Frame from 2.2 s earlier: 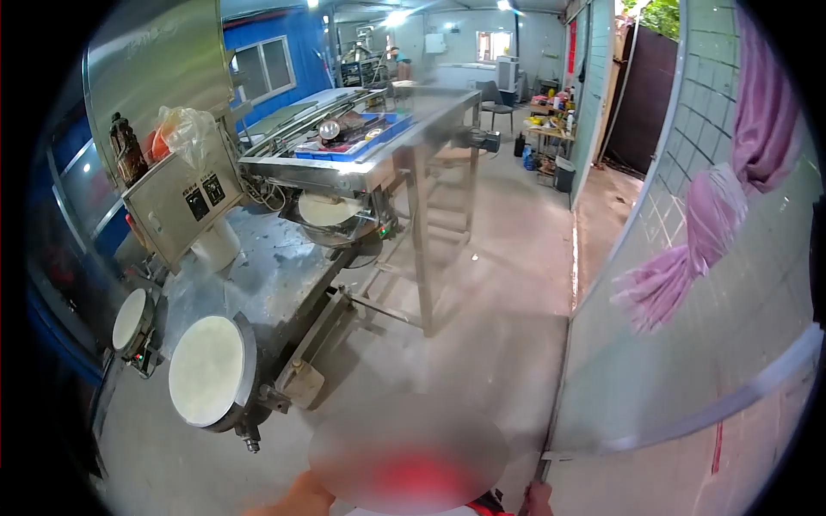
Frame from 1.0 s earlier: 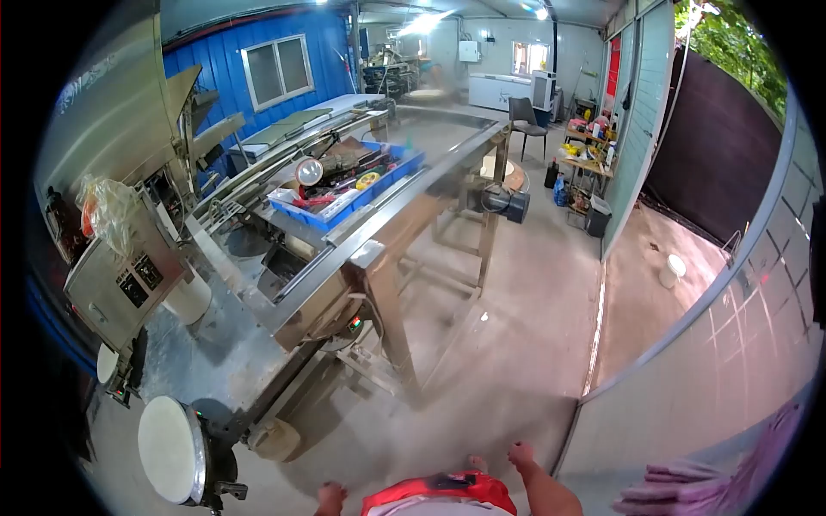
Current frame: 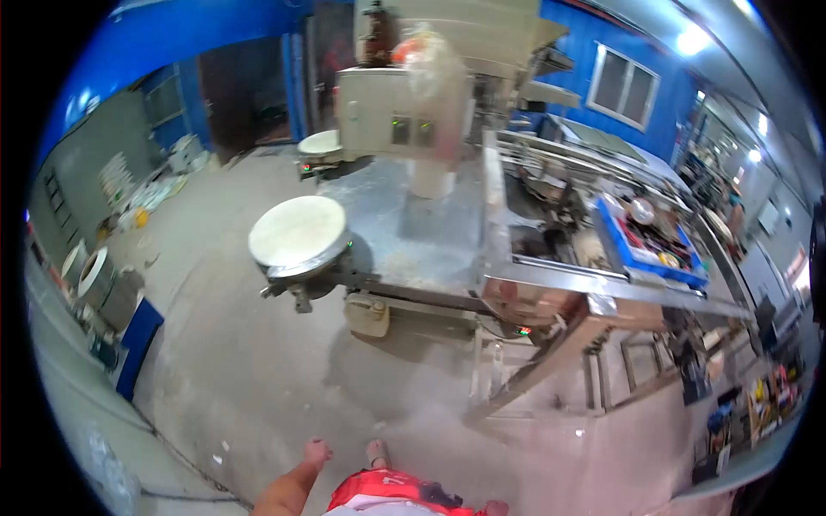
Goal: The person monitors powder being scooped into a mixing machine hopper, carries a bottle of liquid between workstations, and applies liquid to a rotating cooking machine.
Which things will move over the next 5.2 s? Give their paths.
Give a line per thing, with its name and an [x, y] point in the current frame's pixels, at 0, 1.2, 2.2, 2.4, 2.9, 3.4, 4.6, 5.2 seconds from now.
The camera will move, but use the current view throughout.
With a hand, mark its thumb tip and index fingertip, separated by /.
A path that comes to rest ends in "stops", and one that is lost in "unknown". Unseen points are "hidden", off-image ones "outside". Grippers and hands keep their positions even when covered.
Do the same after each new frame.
left hand: [323, 444]/[322, 438] [188, 425]/[190, 427] [135, 323]/[136, 326] [128, 288]/[128, 290] [137, 272]/[138, 274] [142, 251]/[142, 252] [143, 209]/[144, 210] [129, 195]/[129, 197]
right hand: [479, 508]/[479, 512] [297, 368]/[299, 371] [205, 275]/[204, 276] [195, 264]/[194, 265] [185, 215]/[185, 215] [188, 213]/[190, 213] [177, 177]/[177, 178] [169, 181]/[169, 181]

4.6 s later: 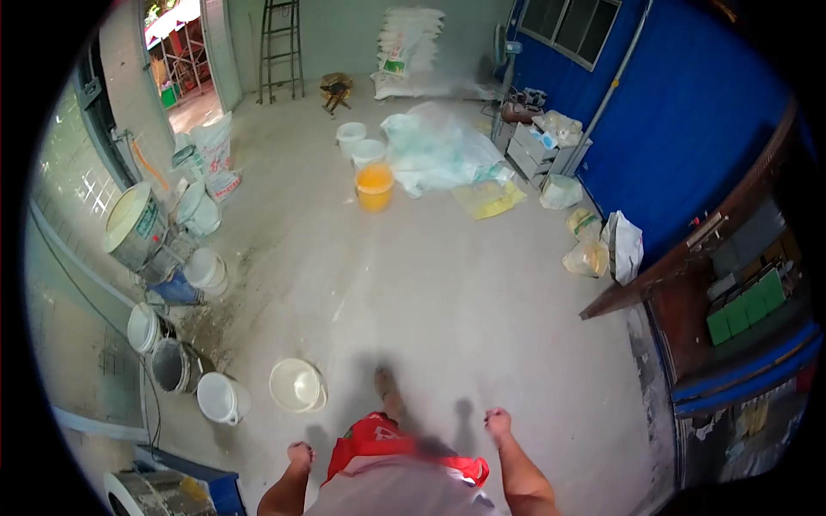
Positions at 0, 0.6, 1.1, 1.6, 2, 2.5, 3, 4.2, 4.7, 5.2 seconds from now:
left hand: [303, 445]/[304, 443] [308, 247]/[306, 247] [294, 271]/[293, 275] [265, 269]/[266, 273] [208, 225]/[206, 231] [245, 262]/[246, 266] [202, 237]/[203, 244] [231, 227]/[233, 234] [205, 228]/[206, 236] [221, 232]/[222, 238]
right hand: [490, 414]/[489, 415] [474, 316]/[471, 321] [414, 182]/[416, 184] [363, 181]/[366, 182] [309, 167]/[311, 169] [240, 165]/[242, 165] [213, 185]/[215, 186] [217, 180]/[220, 179] [213, 163]/[216, 164] [217, 169]/[219, 170]

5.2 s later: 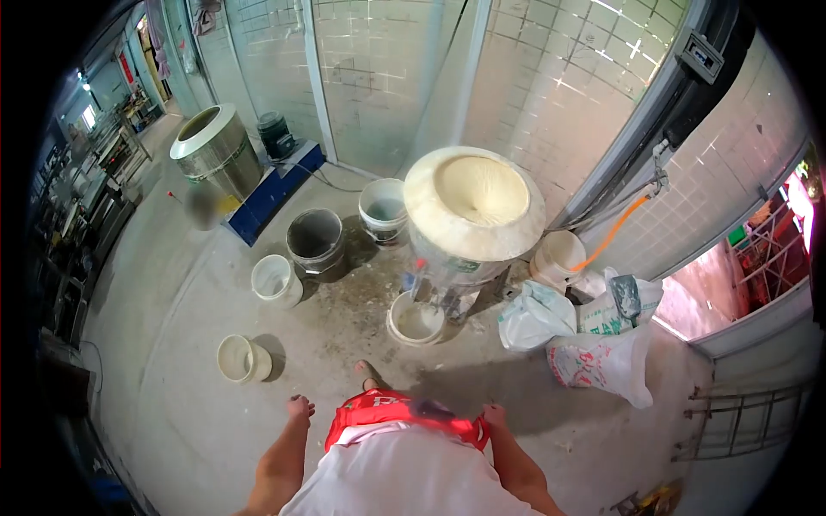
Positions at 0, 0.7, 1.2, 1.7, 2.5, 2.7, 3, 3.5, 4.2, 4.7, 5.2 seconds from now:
left hand: [304, 399]/[303, 395] [305, 399]/[305, 395] [310, 399]/[308, 394] [309, 400]/[307, 395] [307, 399]/[305, 394] [306, 400]/[305, 395] [306, 402]/[305, 397] [307, 400]/[305, 396] [296, 408]/[293, 405] [253, 450]/[250, 446] [204, 477]/[207, 477]
right hand: [482, 412]/[483, 412] [485, 409]/[482, 413] [488, 413]/[485, 418] [488, 410]/[485, 415] [486, 409]/[485, 412] [484, 409]/[483, 413] [483, 409]/[482, 413] [484, 409]/[481, 413] [475, 408]/[473, 409] [421, 395]/[422, 397] [286, 409]/[293, 409]

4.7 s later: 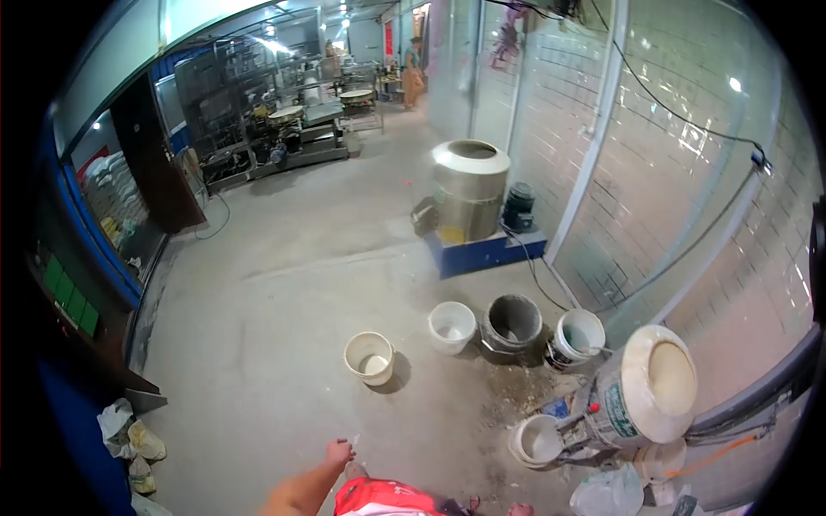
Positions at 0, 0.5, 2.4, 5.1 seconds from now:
left hand: [349, 447]/[346, 441] [255, 410]/[258, 412] [283, 191]/[284, 193] [308, 149]/[306, 153]
right hand: [516, 503]/[513, 504] [408, 440]/[412, 444] [350, 141]/[350, 142] [305, 60]/[303, 60]

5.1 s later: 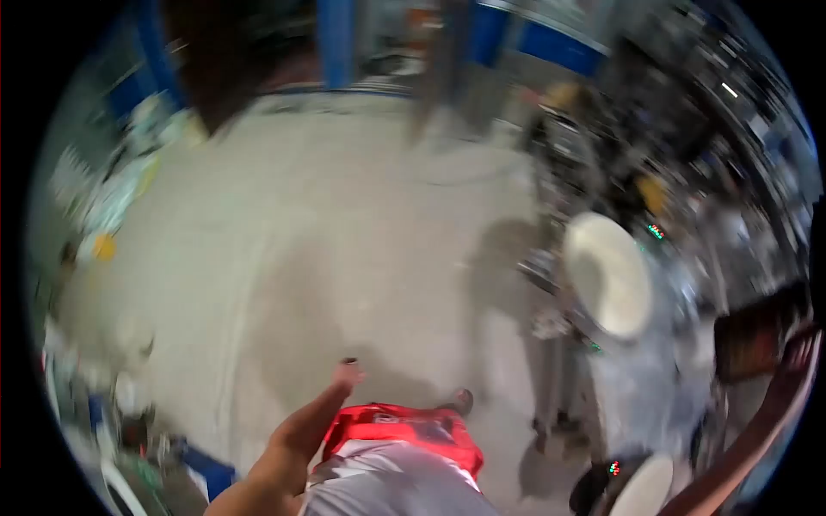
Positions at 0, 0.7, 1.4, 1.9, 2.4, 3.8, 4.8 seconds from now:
dark brown plastic bottle: [761, 335] [184, 191] [104, 200] [76, 209] [54, 238] hidden hidden
left hand: [356, 365]/[356, 359] [223, 423]/[225, 422] [132, 338]/[134, 338] [105, 316]/[107, 318] [94, 323]/[96, 323] [61, 354]/[63, 356] [58, 308]/[61, 308]

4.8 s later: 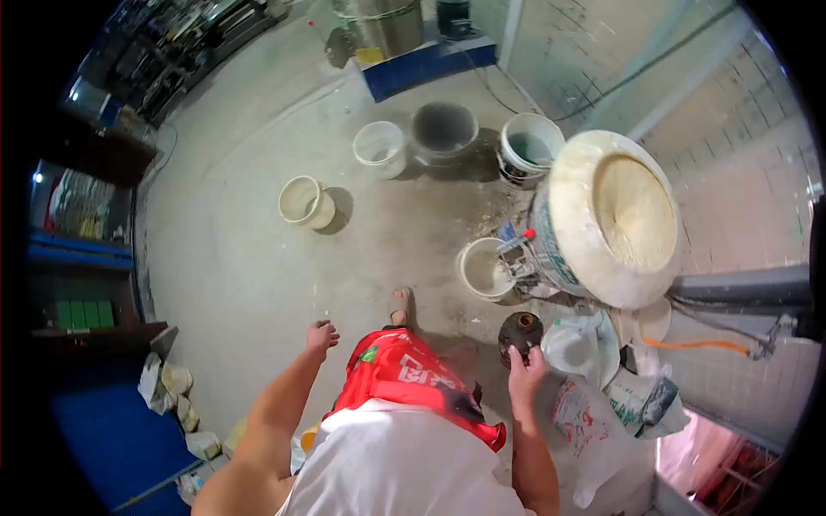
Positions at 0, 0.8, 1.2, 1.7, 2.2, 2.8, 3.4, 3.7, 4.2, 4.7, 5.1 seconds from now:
dark brown plastic bottle: [521, 337] [400, 205] [402, 190] [395, 185] stops
left hand: [331, 326]/[331, 322] [268, 265]/[270, 266] [284, 301]/[284, 304] [288, 295]/[288, 298] [270, 241]/[272, 241] [287, 235]/[290, 231] [300, 279]/[303, 278] [329, 266]/[333, 259] [303, 300]/[306, 297] [320, 285]/[323, 281] [316, 287]/[320, 284]
right hand: [515, 350]/[519, 348] [395, 207]/[399, 206] [396, 195]/[399, 193] [388, 193]/[395, 191] [427, 252]/[429, 250] [444, 359]/[440, 362] [468, 392]/[462, 394] [465, 397]/[460, 399] [467, 406]/[462, 406] [473, 397]/[467, 397] [464, 407]/[463, 408]

